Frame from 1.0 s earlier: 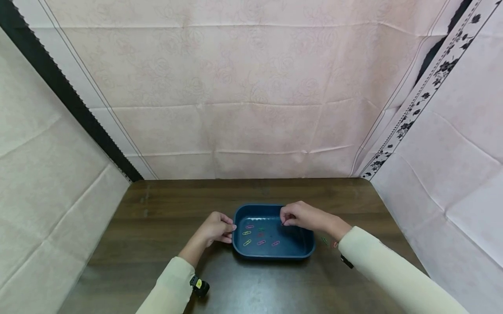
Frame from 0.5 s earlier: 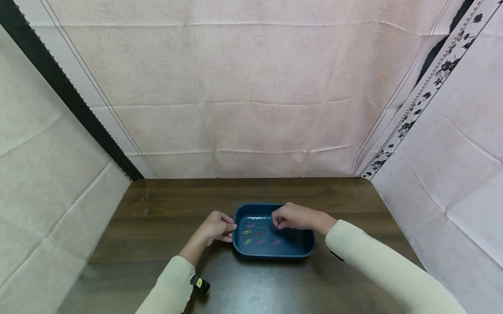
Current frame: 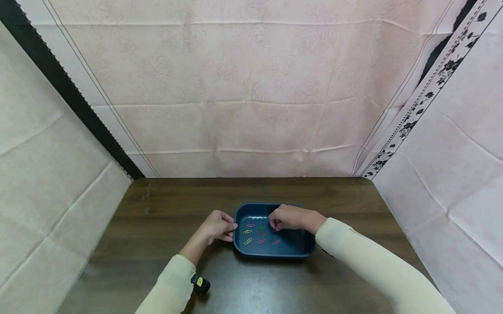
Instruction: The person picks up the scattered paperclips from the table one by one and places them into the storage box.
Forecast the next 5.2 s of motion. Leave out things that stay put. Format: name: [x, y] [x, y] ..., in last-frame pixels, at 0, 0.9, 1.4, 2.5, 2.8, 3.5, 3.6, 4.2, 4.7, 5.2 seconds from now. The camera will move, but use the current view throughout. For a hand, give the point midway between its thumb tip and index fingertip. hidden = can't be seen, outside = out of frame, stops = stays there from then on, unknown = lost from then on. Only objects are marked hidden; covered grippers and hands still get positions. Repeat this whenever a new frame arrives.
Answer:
right hand: [273, 230] [272, 232] [272, 233] [285, 224] [293, 221] [313, 221] [315, 222] [330, 229] [336, 235] [337, 237]

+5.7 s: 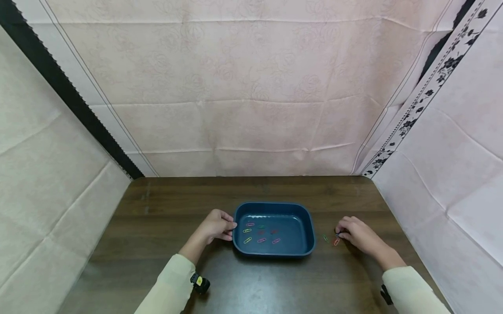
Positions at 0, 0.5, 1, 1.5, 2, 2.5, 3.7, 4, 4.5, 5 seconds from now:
blue paperclip: [338, 235] [338, 234] [339, 235] [335, 228] [325, 217] [315, 210] [286, 215] [280, 217] [275, 219] [272, 224]
right hand: [337, 235] [337, 234] [338, 235] [334, 227] [324, 217] [314, 211] [284, 214] [280, 217] [273, 220] [271, 224]

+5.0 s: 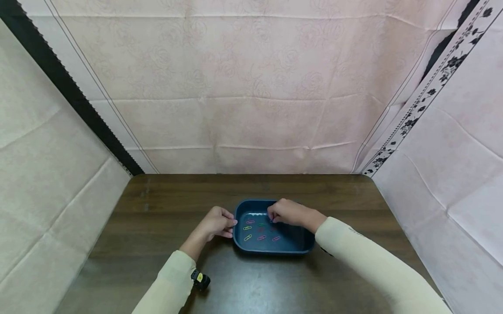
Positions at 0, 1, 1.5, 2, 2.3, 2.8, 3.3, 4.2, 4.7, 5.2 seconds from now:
right hand: [271, 222] [272, 225] [271, 224] [276, 218] [282, 214] [295, 212] [311, 214] [330, 232] [333, 239] [334, 240]

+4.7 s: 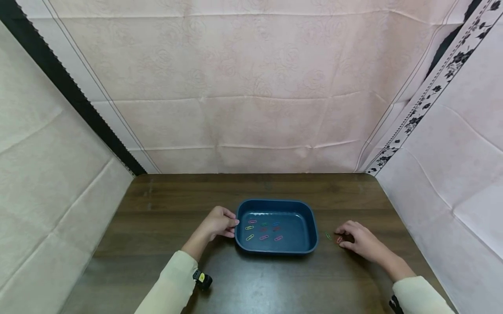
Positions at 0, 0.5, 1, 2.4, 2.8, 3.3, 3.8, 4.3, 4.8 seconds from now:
pink paperclip: [339, 240] [339, 240] [339, 240] [328, 225] [317, 220] [304, 218] [297, 221] [293, 226] [291, 231]
right hand: [336, 239] [337, 240] [338, 240] [328, 225] [315, 219] [302, 218] [296, 221] [293, 227] [290, 231]

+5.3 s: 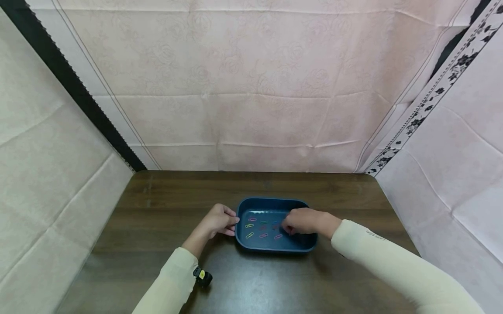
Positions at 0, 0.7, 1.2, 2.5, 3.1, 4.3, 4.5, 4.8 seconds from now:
right hand: [289, 234] [288, 235] [286, 227] [311, 212] [321, 222] [326, 234] stops

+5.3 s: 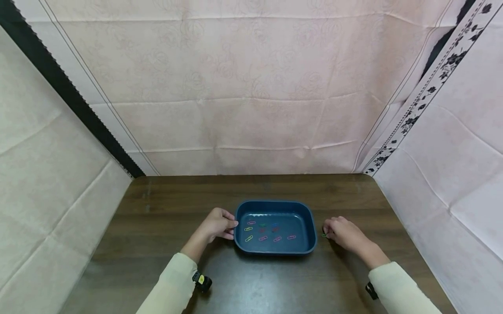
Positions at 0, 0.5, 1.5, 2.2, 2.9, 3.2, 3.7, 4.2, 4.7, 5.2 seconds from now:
green paperclip: [325, 235] [324, 235] [320, 217] [303, 215] [292, 220] [289, 224] [288, 227] stops
right hand: [325, 235] [325, 236] [320, 217] [303, 214] [293, 220] [289, 223] stops

